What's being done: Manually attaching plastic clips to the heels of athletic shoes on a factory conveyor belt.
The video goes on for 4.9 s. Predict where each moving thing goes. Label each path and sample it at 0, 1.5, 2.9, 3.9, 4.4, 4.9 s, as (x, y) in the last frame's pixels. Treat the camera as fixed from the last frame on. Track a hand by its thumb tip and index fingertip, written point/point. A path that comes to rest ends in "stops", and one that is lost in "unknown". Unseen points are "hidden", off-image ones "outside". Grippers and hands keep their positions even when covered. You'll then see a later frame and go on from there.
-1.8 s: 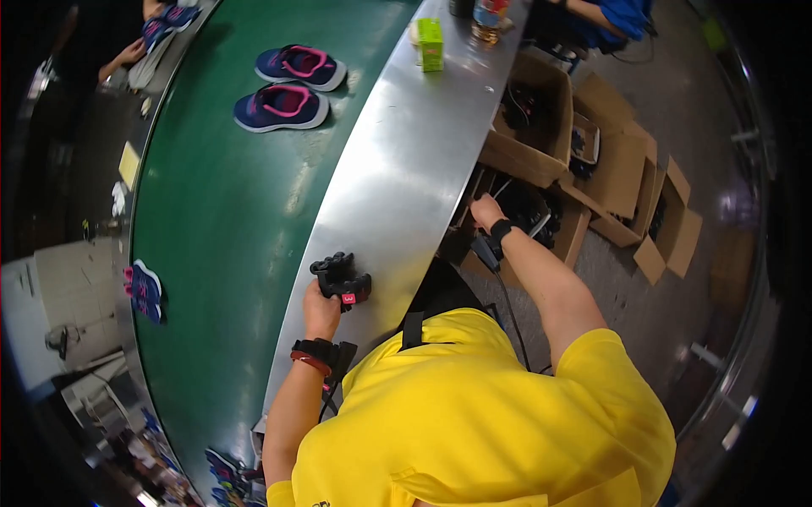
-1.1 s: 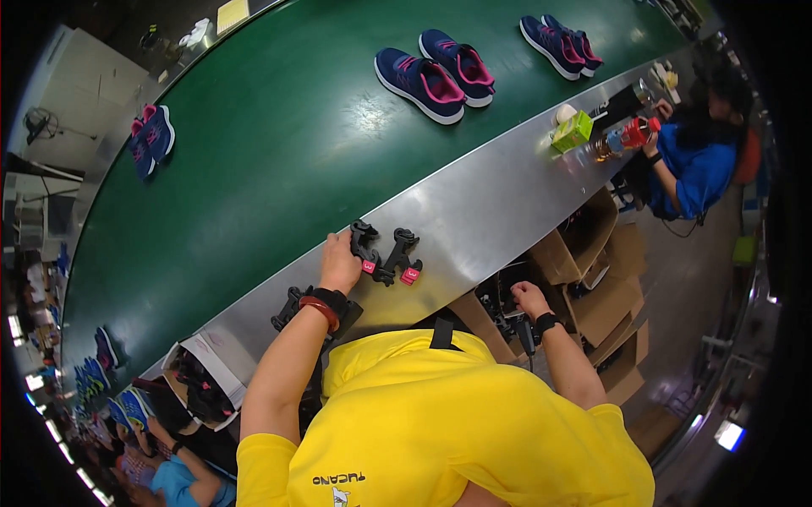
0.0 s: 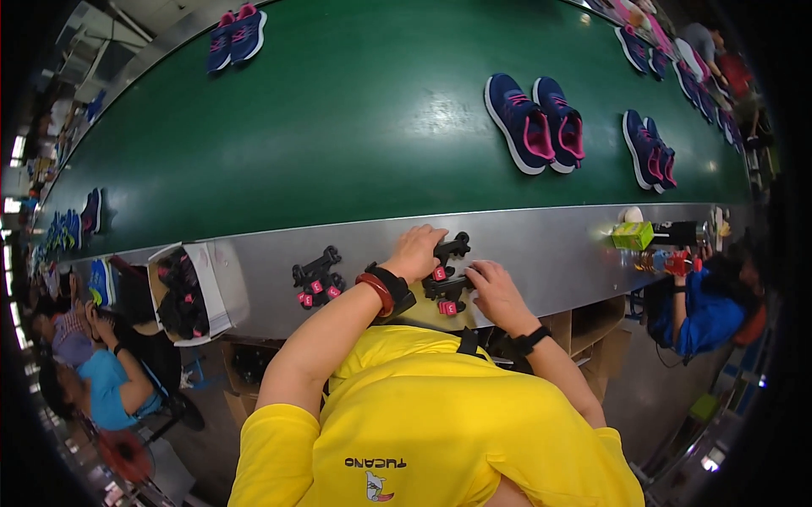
navy and pink sneaker: (518, 123) (518, 123) (518, 123) (518, 123) (423, 131) (407, 129)
black plastic clip with pink label: hidden hidden hidden (449, 190) (479, 180) (436, 203)
black plastic clip with pink label: (317, 273) (347, 275) (346, 267) (357, 271) stops
left hand: (432, 256)/(442, 232) (328, 294)/(330, 258) (341, 300)/(347, 267) (329, 239)/(336, 212) (435, 173)/(449, 146) (419, 172)/(426, 168)
right hand: (479, 295)/(470, 275) (383, 280)/(375, 272) (372, 270)/(371, 263) (462, 204)/(464, 186) (492, 191)/(489, 176) (452, 205)/(442, 196)

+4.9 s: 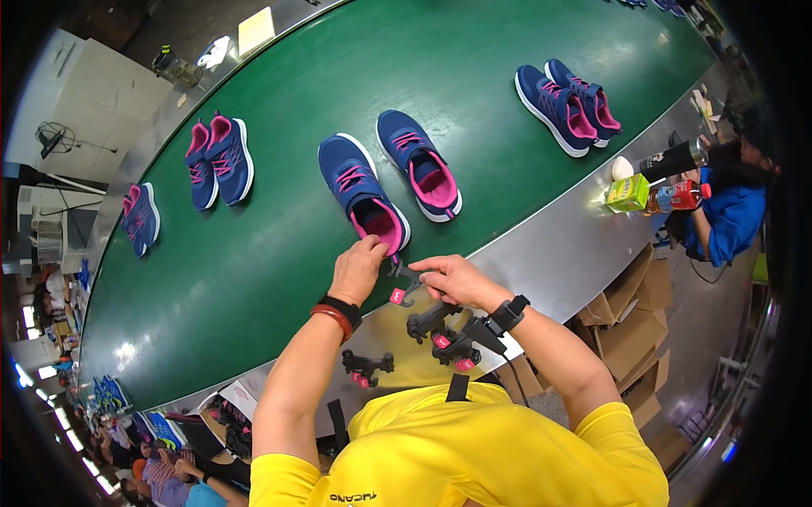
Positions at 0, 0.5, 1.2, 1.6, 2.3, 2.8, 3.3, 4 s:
navy and pink sneaker: (362, 195) (327, 219) (310, 228) (293, 239) (274, 257) (265, 267) (249, 277) (201, 319)
navy and pink sneaker: (419, 165) (400, 169) (391, 185) (381, 185) (301, 234) stops
navy and pink sneaker: (554, 110) (554, 110) (554, 110) (554, 110) (554, 110) (504, 126) (329, 243) (309, 264)
navy and pink sneaker: (584, 101) (584, 101) (584, 101) (584, 101) (584, 101) (545, 128) (380, 206) (343, 218)
navy and pink sneaker: hidden hidden hidden hidden hidden hidden (335, 175) (308, 192)
black plastic clip with pink label: (407, 281) (388, 267) (369, 261) (362, 269) (314, 305) (307, 314) (316, 309) hidden
left hand: (381, 255)/(386, 247) (362, 280)/(373, 254) (345, 277)/(355, 265) (338, 286)/(348, 274) (301, 314)/(305, 304) (298, 326)/(300, 313) (295, 317)/(299, 306) (282, 307)/(275, 278)
right hand: (422, 278)/(411, 270) (426, 224)/(413, 204) (395, 252)/(392, 236) (378, 258)/(376, 251) (505, 152)/(516, 118) (524, 157)/(533, 152) (364, 236)/(367, 222) (328, 218)/(321, 181)

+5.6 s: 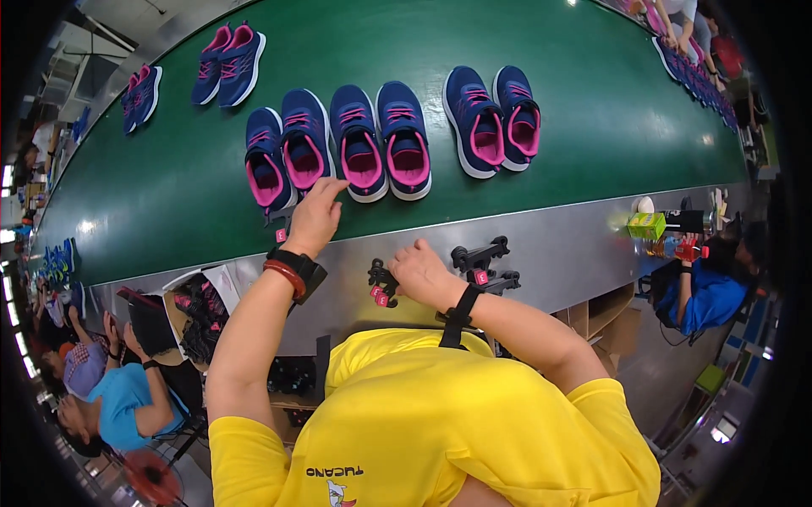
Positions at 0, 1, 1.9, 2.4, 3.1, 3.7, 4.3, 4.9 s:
navy and pink sneaker: (358, 143) (342, 141) (336, 155) (303, 157) (237, 174) stops
navy and pink sneaker: (403, 139) (403, 139) (388, 143) (353, 135) (274, 156) stops
navy and pink sneaker: (472, 122) (472, 122) (472, 122) (472, 122) (472, 122) (394, 135) (387, 134) (374, 143)
navy and pink sneaker: (516, 118) (516, 118) (516, 118) (516, 118) (516, 118) (516, 118) (516, 118) (438, 122)
black plastic clip with pink label: (384, 276) (350, 224) (354, 206) (314, 209) (248, 227) stops
black plastic clip with pink label: hidden hidden hidden hidden hidden (380, 278) (397, 216) (378, 202)
left hand: (337, 206)/(346, 183) (339, 193)/(343, 185) (343, 214)/(356, 205) (305, 215)/(315, 209) (280, 214)/(294, 190) (396, 188)/(401, 179) (391, 192)/(394, 184) (371, 205)/(390, 192)
right hand: (400, 282)/(399, 274) (356, 228)/(355, 238) (391, 205)/(384, 181) (349, 201)/(343, 186) (381, 245)/(382, 236) (393, 285)/(400, 276) (406, 219)/(407, 223) (409, 170)/(408, 160)

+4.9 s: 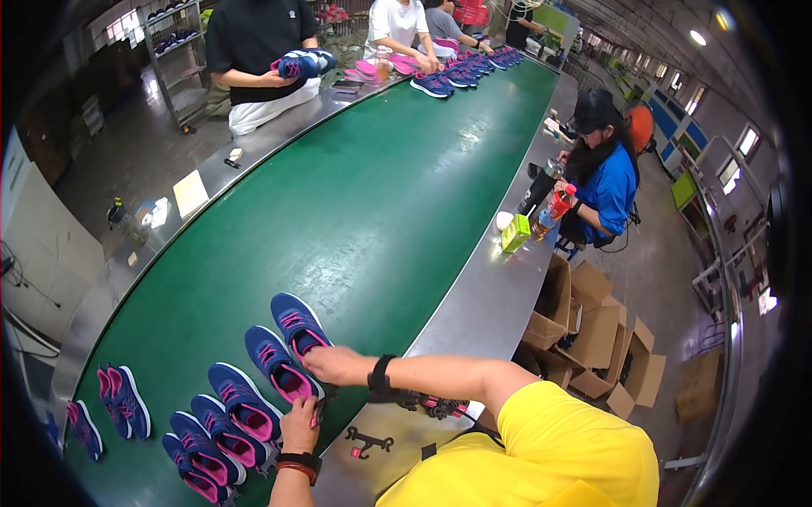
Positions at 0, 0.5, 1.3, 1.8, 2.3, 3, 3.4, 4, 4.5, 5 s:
navy and pink sneaker: (282, 368) (269, 369) (247, 389) stops
navy and pink sneaker: (303, 332) (288, 342) (273, 367) stops
black plastic clip with pink label: (316, 408) (305, 399) (291, 429) stops
left hand: (313, 413)/(317, 396) (300, 416)/(303, 400) (317, 452)/(292, 431) (337, 483)/(310, 473) (316, 487)/(286, 488) (318, 472)/(289, 475) (315, 465)/(289, 467) (340, 478)/(316, 461) stops
right hand: (314, 375)/(309, 368) (324, 382)/(316, 368) (370, 339)/(353, 321) (481, 305)/(489, 286) (468, 293)/(478, 279) (469, 285)/(481, 271) (468, 293)/(472, 280) (473, 302)/(476, 283) (470, 303)/(471, 290) (487, 324)/(476, 304)

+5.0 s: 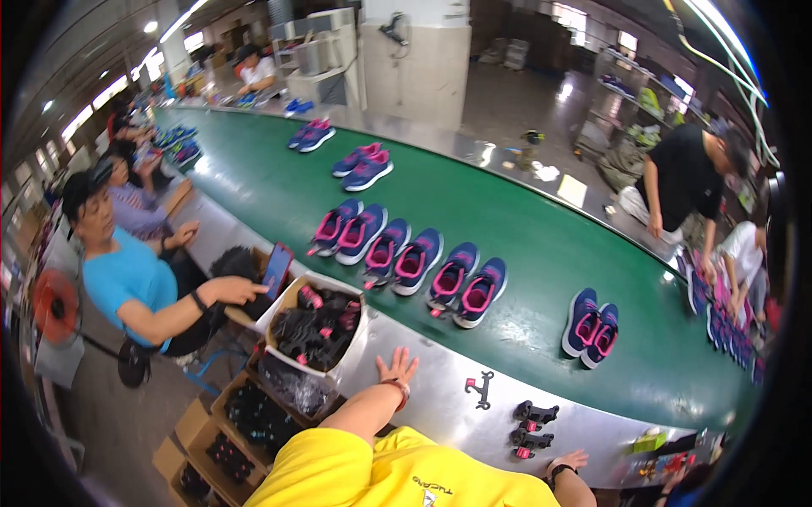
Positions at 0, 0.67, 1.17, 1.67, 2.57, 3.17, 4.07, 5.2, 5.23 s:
navy and pink sneaker: (580, 322) (580, 322) (580, 322) (580, 322) (580, 322) (580, 322) (553, 287) (534, 282) (535, 284)
navy and pink sneaker: (601, 335) (601, 335) (601, 335) (601, 335) (601, 335) (601, 335) (601, 335) (560, 296) (559, 296)
black plastic clip with pink label: (482, 389) (482, 389) (482, 389) (482, 389) (470, 379) (536, 345) (531, 354) (521, 331) (522, 333)
right hand: (561, 469)/(575, 454) (549, 462)/(568, 452) (548, 447)/(563, 439) (544, 454)/(561, 447) (463, 394)/(484, 375) (526, 359)/(526, 355) (523, 354)/(518, 366) (528, 345)/(532, 332) (528, 347)/(532, 332)

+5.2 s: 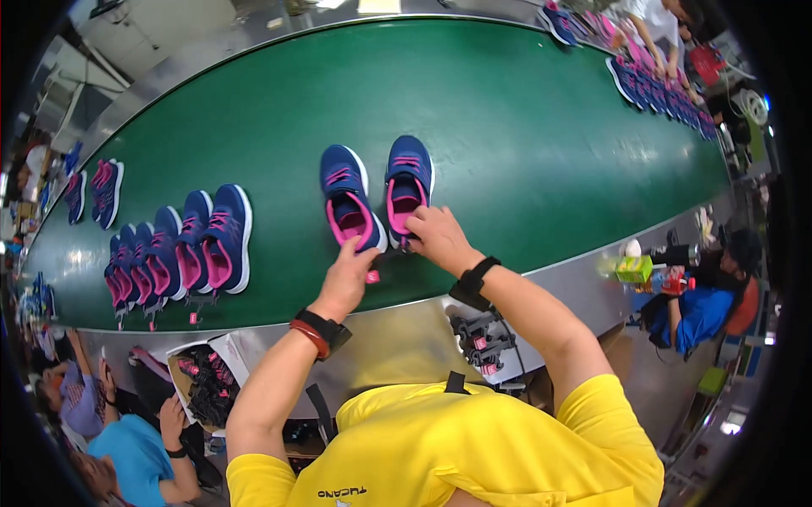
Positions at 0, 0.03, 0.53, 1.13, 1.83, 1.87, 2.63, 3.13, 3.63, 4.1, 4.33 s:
navy and pink sneaker: (350, 199) (354, 199) (296, 262) stops
navy and pink sneaker: (407, 190) (406, 192) (348, 256) stops
black plastic clip with pink label: (381, 261) (384, 262) (338, 294) stops
left hand: (365, 267)/(381, 251) (367, 270)/(383, 252) (358, 369)/(346, 342) (378, 381)/(350, 340) (376, 378)/(345, 335) (376, 377)/(346, 335) (357, 361)/(360, 359) (342, 354)/(344, 355) (331, 349)/(332, 353) (327, 350)/(328, 353) (326, 345)/(326, 346)
right hand: (414, 244)/(408, 227) (415, 246)/(408, 228) (556, 268)/(567, 250) (562, 284)/(574, 271) (558, 291)/(573, 275) (558, 290)/(573, 275) (556, 303)/(568, 283) (532, 319)/(549, 302) (528, 313)/(541, 301) stops

